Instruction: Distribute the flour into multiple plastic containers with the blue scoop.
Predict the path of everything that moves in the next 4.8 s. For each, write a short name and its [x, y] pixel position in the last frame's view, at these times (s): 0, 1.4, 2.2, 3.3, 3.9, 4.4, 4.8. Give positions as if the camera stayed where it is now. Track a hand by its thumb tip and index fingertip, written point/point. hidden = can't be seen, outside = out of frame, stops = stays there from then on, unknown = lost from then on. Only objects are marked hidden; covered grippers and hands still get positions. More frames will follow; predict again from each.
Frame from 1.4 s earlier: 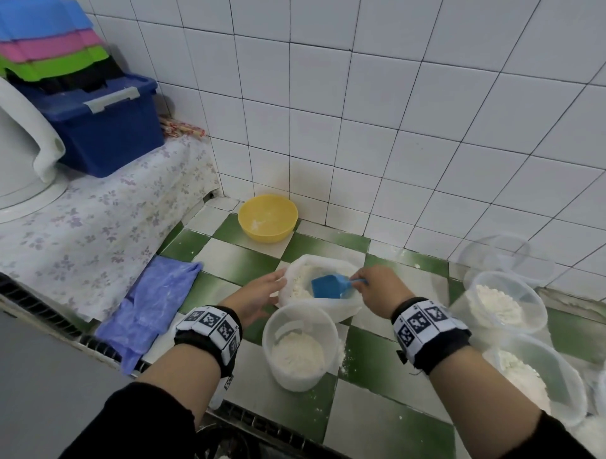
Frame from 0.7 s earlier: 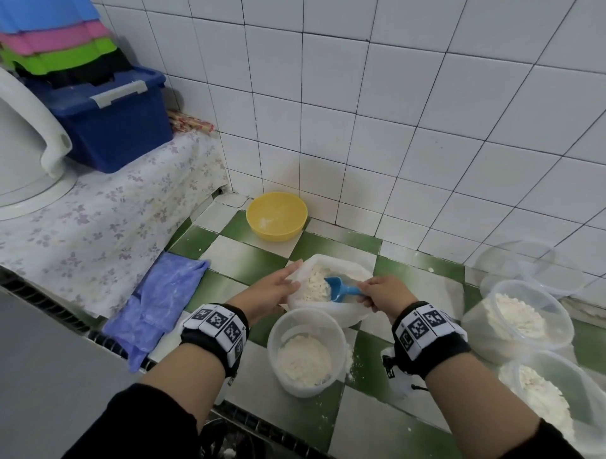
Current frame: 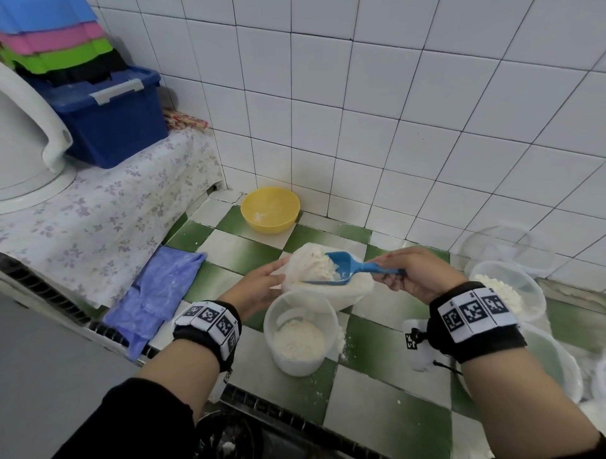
blue plastic scoop: [345, 268] [357, 263] [342, 267] [344, 274] [307, 324] [344, 265] [351, 267]
left hand: [284, 281]/[292, 263] [290, 269]/[290, 254] [291, 272]/[294, 254] [284, 283]/[288, 266] [281, 288]/[284, 271] [283, 285]/[282, 269] [289, 279]/[282, 267]
right hand: [378, 267]/[368, 270] [385, 263]/[370, 258] [359, 267]/[352, 268] [377, 273]/[367, 275] [340, 307]/[322, 307] [384, 266]/[369, 264] [373, 265]/[364, 257]

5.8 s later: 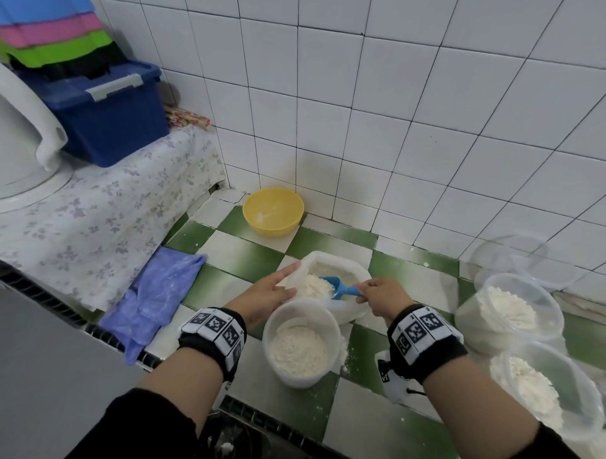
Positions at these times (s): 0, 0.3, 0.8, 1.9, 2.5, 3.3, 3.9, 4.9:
blue plastic scoop: [337, 288] [343, 281] [339, 304] [345, 274] [344, 271] [328, 287] [343, 281] [313, 337]
left hand: [296, 293]/[297, 265] [292, 291]/[296, 268] [287, 295]/[291, 275] [290, 283]/[288, 271] [295, 284]/[290, 266] [294, 289]/[287, 268] [288, 294]/[293, 269] [291, 303]/[287, 276]
right hand: [360, 286]/[353, 292] [374, 282]/[366, 288] [384, 297]/[372, 302] [389, 280]/[378, 282] [368, 280]/[358, 267] [347, 287]/[341, 292] [375, 290]/[365, 292] [356, 320]/[335, 319]

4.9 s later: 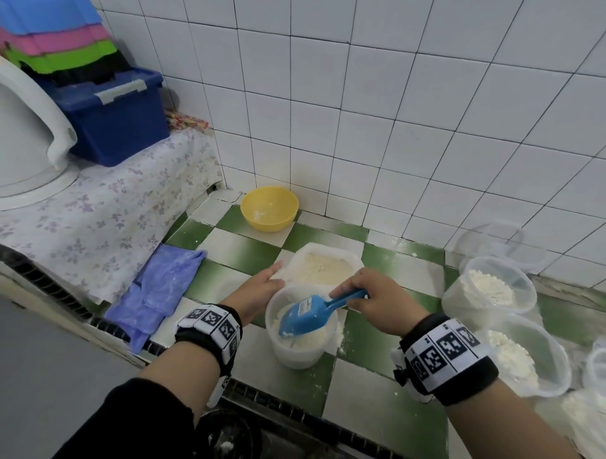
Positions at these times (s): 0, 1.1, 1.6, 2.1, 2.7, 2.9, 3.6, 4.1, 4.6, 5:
blue plastic scoop: [311, 314] [354, 259] [347, 266] [335, 278] [332, 275] [336, 273] [328, 295] [311, 303] [345, 261] [347, 261]
left hand: [289, 289]/[285, 266] [293, 283]/[283, 272] [297, 293]/[286, 282] [303, 293]/[295, 262] [305, 290]/[295, 260] [301, 285]/[290, 261] [285, 281]/[285, 268] [281, 274]/[291, 278] [289, 272]/[282, 263] [297, 274]/[285, 257]
right hand: [350, 298]/[330, 297] [377, 263]/[367, 256] [368, 266]/[358, 263] [361, 274]/[354, 280] [354, 275]/[351, 284] [365, 271]/[359, 278] [365, 287]/[354, 293] [348, 293]/[328, 289] [383, 265]/[369, 264] [376, 272]/[364, 260]

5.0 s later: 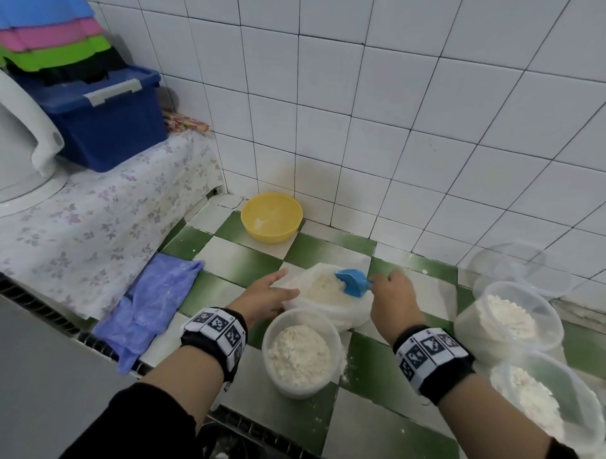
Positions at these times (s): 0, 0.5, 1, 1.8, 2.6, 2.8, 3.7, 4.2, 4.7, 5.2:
blue plastic scoop: [353, 282] [346, 288] [333, 288] [341, 288] [322, 334] [314, 343] [353, 298] [342, 304] [343, 296] [355, 287]
left hand: [299, 294]/[287, 273] [298, 298]/[285, 270] [297, 302]/[287, 271] [296, 296]/[288, 274] [294, 296]/[292, 289] [291, 298]/[287, 290] [295, 299]/[285, 282] [297, 295]/[291, 273] [302, 301]/[299, 275] [292, 300]/[297, 286]
right hand: [385, 296]/[372, 280] [373, 289]/[364, 290] [358, 288]/[352, 293] [374, 294]/[364, 296] [366, 328]/[348, 327] [362, 334]/[339, 330] [382, 290]/[370, 291] [367, 295]/[366, 307] [371, 298]/[368, 307] [393, 286]/[383, 293]

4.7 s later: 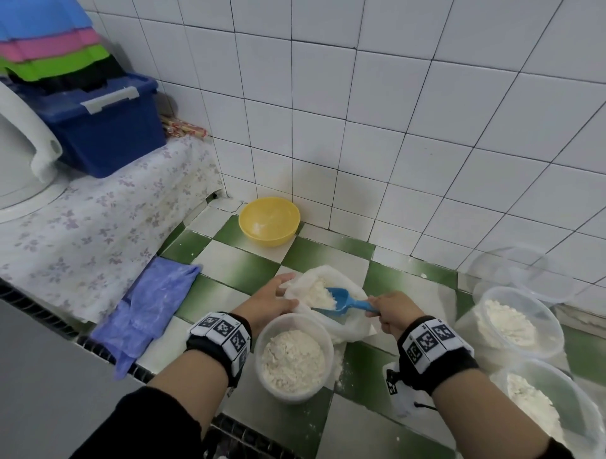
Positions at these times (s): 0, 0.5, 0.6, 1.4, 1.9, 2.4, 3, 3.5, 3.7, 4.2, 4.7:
blue plastic scoop: [339, 301] [349, 292] [348, 293] [311, 339] [303, 361] [337, 293] [329, 301] stops
clear round plastic container: [294, 358] [294, 358] [294, 358] [294, 358] [294, 358] [294, 358] [294, 358] [294, 358] [298, 359] [371, 373] [439, 357]
left hand: [297, 305]/[295, 280] [287, 305]/[293, 290] [289, 303]/[294, 294] [284, 296]/[294, 297] [284, 297]/[293, 295] [283, 294]/[293, 295] [283, 304]/[287, 294] [270, 321]/[278, 316] [267, 332]/[275, 326] [344, 345]/[349, 327] [414, 339]/[413, 320]
right hand: [367, 303]/[365, 311] [388, 291]/[378, 299] [390, 294]/[379, 300] [357, 334]/[337, 330] [346, 339]/[327, 344] [386, 300]/[370, 299] [350, 309]/[354, 303] [357, 336]/[365, 328] [316, 370]/[326, 354] [408, 398]/[420, 365] [473, 378]/[501, 353]

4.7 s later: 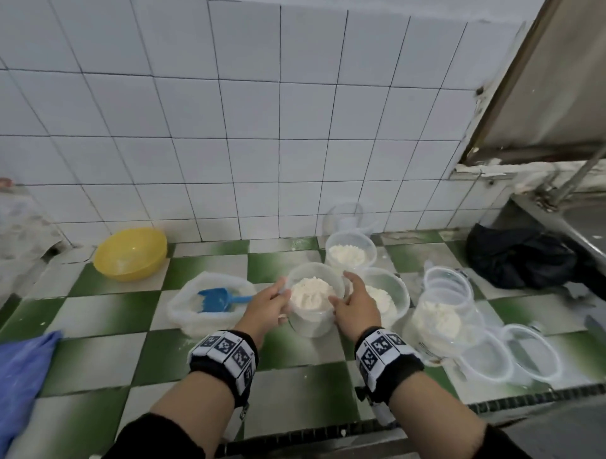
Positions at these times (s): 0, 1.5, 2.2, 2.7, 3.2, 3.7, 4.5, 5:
blue plastic scoop: [219, 300] [219, 300] [219, 300] [219, 300] [219, 300] [219, 300] [219, 300] [209, 280]
white plastic flour bag: [209, 304] [209, 304] [209, 304] [209, 304] [209, 304] [209, 304] [215, 302] [200, 287]
clear round plastic container: [312, 299] [320, 289] stops
clear round plastic container: [348, 221] [348, 221] [347, 194] [242, 245] [184, 360] [194, 369] stops
left hand: [288, 294]/[286, 281] [312, 256]/[315, 255] [301, 239]/[295, 234] [196, 213]/[210, 211] [143, 333]/[153, 331] [158, 346]/[155, 350] [183, 306]/[179, 300] [146, 288]/[150, 280]
right hand: [331, 299]/[343, 274] [371, 222]/[372, 218] [378, 194]/[368, 177] [274, 205]/[259, 195] [212, 317]/[185, 306] [218, 335]/[204, 319] [251, 293]/[251, 278] [247, 264]/[247, 247]

